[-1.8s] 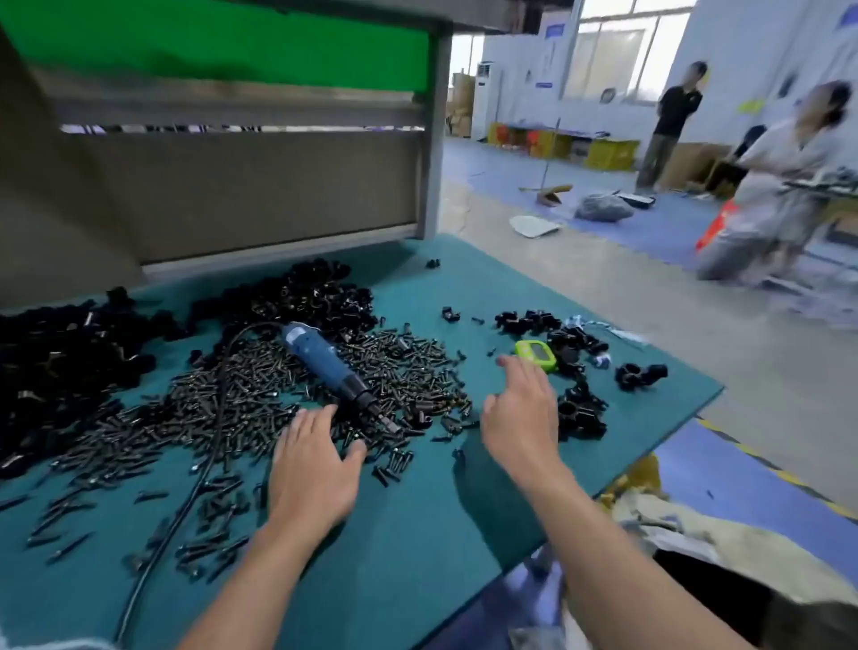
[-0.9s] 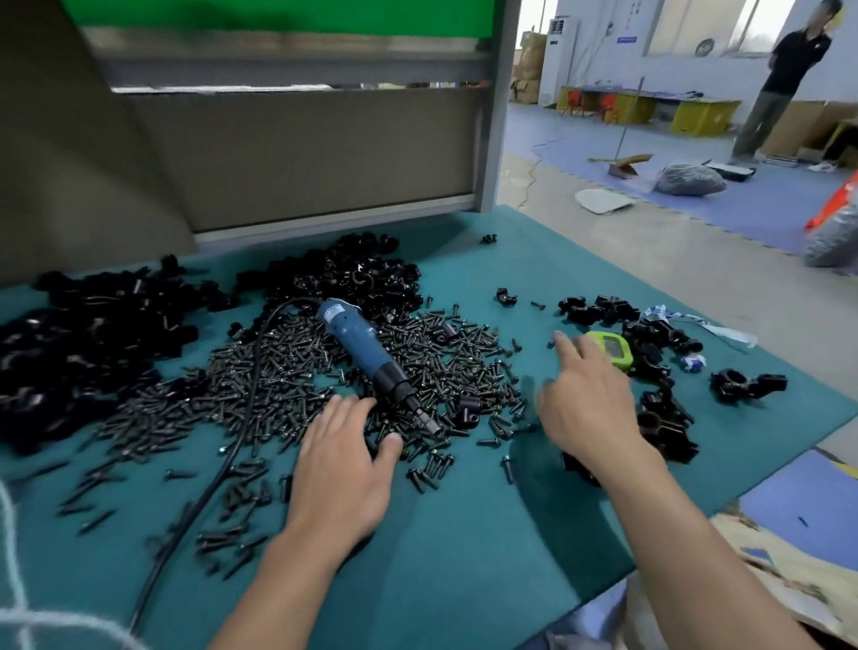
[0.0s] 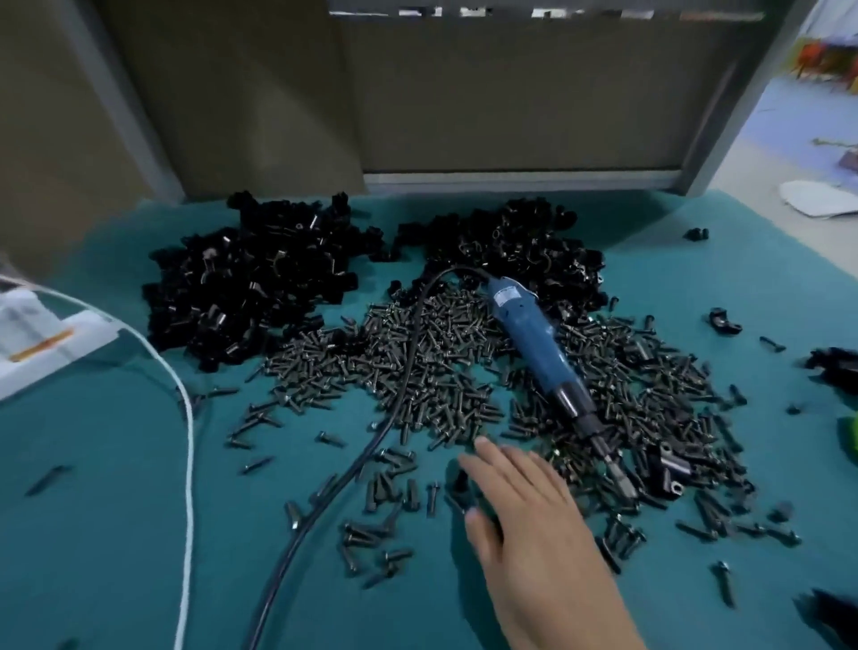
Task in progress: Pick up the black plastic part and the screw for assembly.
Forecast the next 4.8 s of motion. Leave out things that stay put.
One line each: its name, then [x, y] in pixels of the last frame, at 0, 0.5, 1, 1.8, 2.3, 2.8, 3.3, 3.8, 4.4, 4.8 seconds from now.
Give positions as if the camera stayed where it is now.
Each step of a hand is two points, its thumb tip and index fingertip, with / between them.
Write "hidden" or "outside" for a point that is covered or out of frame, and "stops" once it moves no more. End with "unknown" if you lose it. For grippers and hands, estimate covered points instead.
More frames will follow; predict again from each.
black plastic clamp part: hidden hidden hidden hidden hidden hidden hidden [312, 290] [395, 353] [372, 344]

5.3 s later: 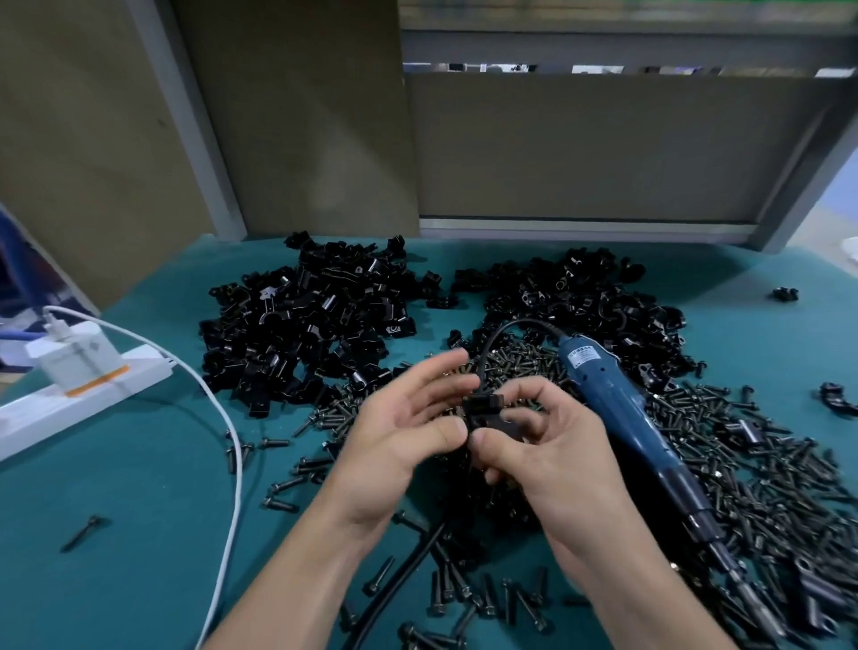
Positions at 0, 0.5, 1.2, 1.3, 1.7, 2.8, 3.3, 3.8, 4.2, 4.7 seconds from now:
black plastic clamp part: [488, 415] [462, 413] [323, 386] [346, 389] [429, 433] [434, 420] [429, 457] [439, 410] [425, 412] [406, 427]
black plastic clamp part: hidden hidden [415, 368] [442, 381] [472, 415] [449, 409] [457, 411] [457, 396] [448, 421] [430, 435]
left hand: [461, 439]/[473, 362] [483, 453]/[509, 405] [349, 392]/[356, 384] [378, 404]/[386, 404] [478, 429]/[474, 440] [456, 468]/[474, 415] [451, 437]/[488, 414] [448, 374]/[462, 389] [447, 382]/[477, 400] [422, 377]/[434, 446]
right hand: [461, 442]/[487, 410] [470, 412]/[482, 432] [430, 363]/[411, 366] [456, 366]/[438, 365] [479, 400]/[468, 390] [453, 427]/[446, 388] [442, 438]/[442, 393] [456, 431]/[459, 374] [452, 431]/[435, 385] [508, 503]/[517, 499]

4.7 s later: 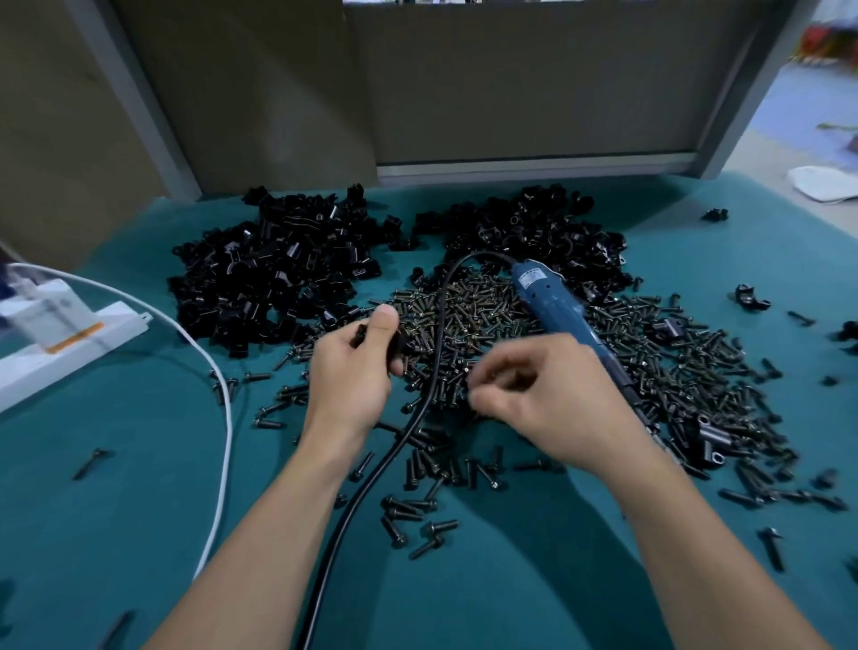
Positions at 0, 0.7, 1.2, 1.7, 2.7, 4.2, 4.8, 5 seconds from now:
black plastic clamp part: [373, 342] [391, 343] [388, 346] [396, 330] [407, 341] [411, 335] stops
black plastic clamp part: [394, 347] [416, 350] [409, 355] [412, 322] [420, 332] [426, 326] stops
dark metal screw: hidden [452, 328] [417, 328] [426, 317] [425, 328] [434, 321] stops
left hand: [383, 297]/[398, 355] [408, 309]/[421, 358] [402, 313]/[415, 365] [421, 318]/[422, 316] [429, 329]/[450, 320] [428, 327]/[442, 327] [424, 317]/[434, 312] [431, 321]/[436, 318]
right hand: [465, 394]/[471, 389] [468, 329]/[451, 325] [417, 332]/[403, 322] [432, 326]/[426, 308] [432, 334]/[425, 315] [438, 334]/[434, 316] [432, 331]/[431, 312] [440, 327]/[441, 312]

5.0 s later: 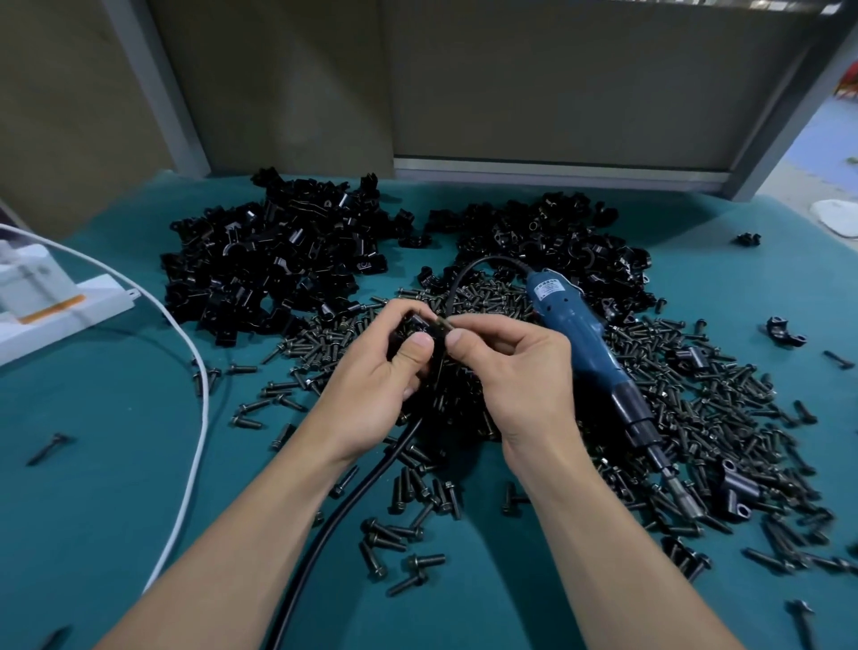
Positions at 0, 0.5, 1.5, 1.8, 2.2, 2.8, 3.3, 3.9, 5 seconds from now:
black plastic clamp part: [408, 335] [417, 351] [401, 358] [400, 341] [397, 342] [421, 348] [420, 347] [411, 343] [422, 347]
black plastic clamp part: [426, 331] [429, 343] [422, 352] [417, 332] [413, 332] [432, 336] [430, 333] [422, 331] [435, 336]
dark metal screw: [441, 323] [435, 350] [436, 346] [431, 327] [424, 327] [442, 331] [439, 330] [436, 333] [445, 336]
left hand: [435, 328]/[442, 324] [447, 350]/[442, 345] [459, 372]/[445, 338] [445, 337]/[437, 357] [427, 336]/[427, 361] [440, 352]/[451, 362] [437, 343]/[458, 349] [429, 326]/[454, 318] [438, 352]/[453, 321]
right hand: [445, 335]/[448, 318] [448, 346]/[439, 347] [431, 340]/[443, 354] [452, 348]/[433, 323] [432, 367]/[421, 331] [453, 340]/[442, 321] [446, 346]/[441, 324] [440, 350]/[434, 319] [449, 326]/[450, 363]

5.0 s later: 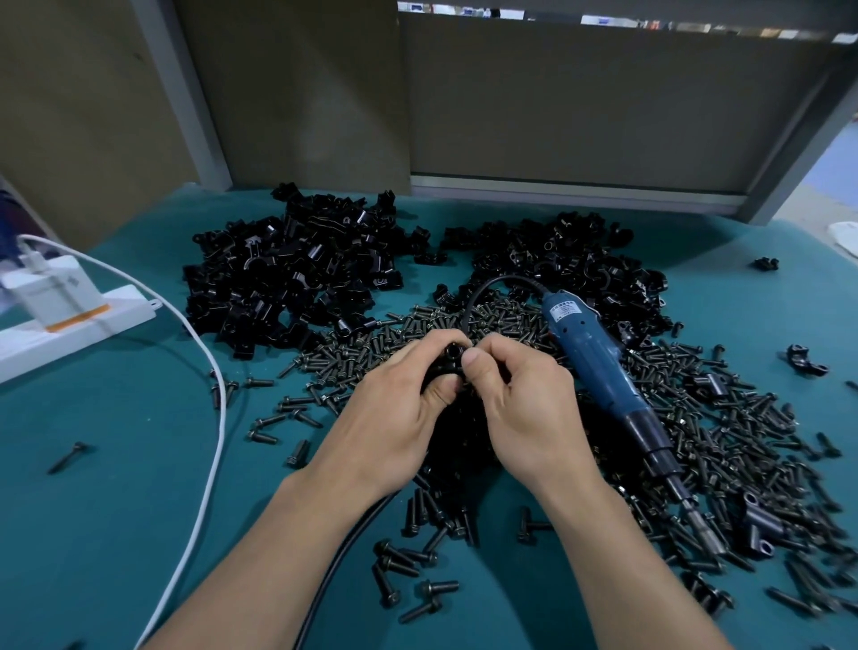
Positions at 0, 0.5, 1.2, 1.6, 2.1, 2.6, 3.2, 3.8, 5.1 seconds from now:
right hand: [468, 347]/[468, 384] [472, 357]/[470, 379] [475, 344]/[478, 395] [476, 353]/[476, 388] [458, 365]/[468, 399] [468, 341]/[476, 392] [462, 357]/[465, 358] [479, 341]/[477, 333] [465, 344]/[467, 335]

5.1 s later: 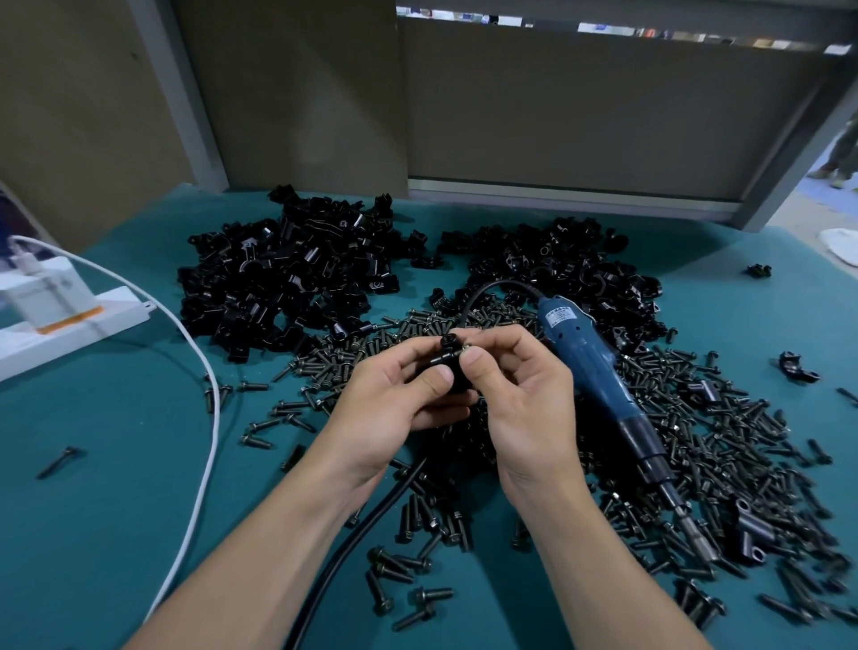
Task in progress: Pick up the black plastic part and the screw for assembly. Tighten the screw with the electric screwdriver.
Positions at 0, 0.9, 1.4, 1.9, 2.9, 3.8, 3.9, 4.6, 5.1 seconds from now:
blue electric screwdriver: [622, 406] [622, 406] [622, 406] [622, 406] [622, 402] [625, 324] [625, 330] [619, 346] [615, 346]
black plastic clamp part: [437, 370] [422, 372] [421, 378] [422, 377] [422, 375] [416, 378] [413, 377] stops
black plastic clamp part: [453, 350] [446, 357] [448, 363] [448, 361] [446, 363] [441, 365] [438, 363] stops
dark metal screw: [464, 350] [458, 361] [459, 369] [459, 368] [459, 370] [454, 372] [452, 371] stops
left hand: [447, 370]/[463, 343] [447, 379]/[462, 343] [446, 387]/[450, 343] [447, 385]/[446, 341] [447, 387]/[441, 338] [439, 388]/[431, 342] stops
right hand: [461, 350]/[463, 340] [465, 344]/[465, 390] [466, 360]/[471, 399] [471, 347]/[467, 403] [572, 343]/[602, 310] [584, 287]/[601, 297] [597, 289]/[615, 303] [591, 306]/[610, 319] [587, 306]/[606, 319]

